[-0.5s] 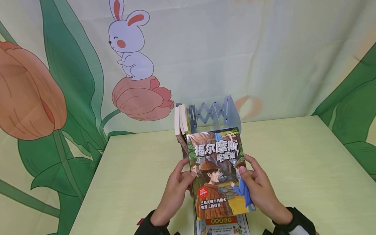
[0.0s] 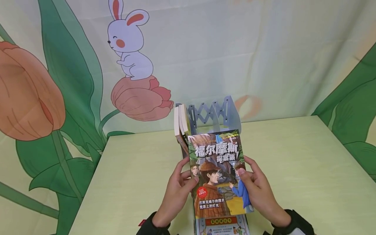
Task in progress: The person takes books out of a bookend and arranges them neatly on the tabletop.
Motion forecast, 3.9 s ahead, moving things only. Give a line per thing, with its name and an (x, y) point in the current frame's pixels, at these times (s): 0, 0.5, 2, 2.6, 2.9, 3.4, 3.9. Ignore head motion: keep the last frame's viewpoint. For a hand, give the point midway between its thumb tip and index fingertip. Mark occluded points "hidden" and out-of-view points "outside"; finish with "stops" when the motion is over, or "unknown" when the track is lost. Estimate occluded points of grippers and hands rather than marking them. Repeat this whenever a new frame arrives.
Sherlock Holmes book with dark cartoon cover: (219, 174) (218, 176) (216, 187) (218, 192) (219, 195) (219, 199) (220, 201)
left hand: (189, 160) (188, 162) (189, 170) (190, 173) (191, 175) (191, 179) (192, 182)
right hand: (231, 157) (229, 159) (227, 169) (228, 173) (229, 175) (228, 179) (228, 182)

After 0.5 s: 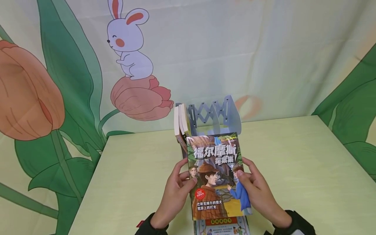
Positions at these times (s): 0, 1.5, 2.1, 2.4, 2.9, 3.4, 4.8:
Sherlock Holmes book with dark cartoon cover: (218, 176) (216, 187) (218, 192) (219, 195) (219, 199) (220, 201) (219, 203)
left hand: (188, 161) (189, 170) (190, 173) (191, 175) (191, 179) (192, 182) (192, 183)
right hand: (229, 159) (228, 169) (228, 173) (229, 175) (228, 179) (228, 182) (227, 183)

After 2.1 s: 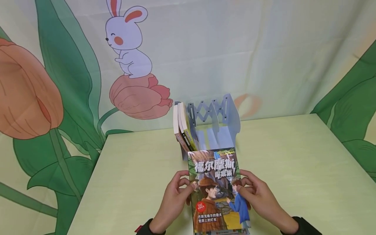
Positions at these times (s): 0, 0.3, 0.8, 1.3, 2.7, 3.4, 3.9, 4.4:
Sherlock Holmes book with dark cartoon cover: (217, 190) (218, 193) (218, 197) (219, 199) stops
left hand: (189, 172) (190, 174) (190, 178) (191, 180) (191, 181) stops
right hand: (227, 172) (228, 173) (227, 177) (227, 180) stops

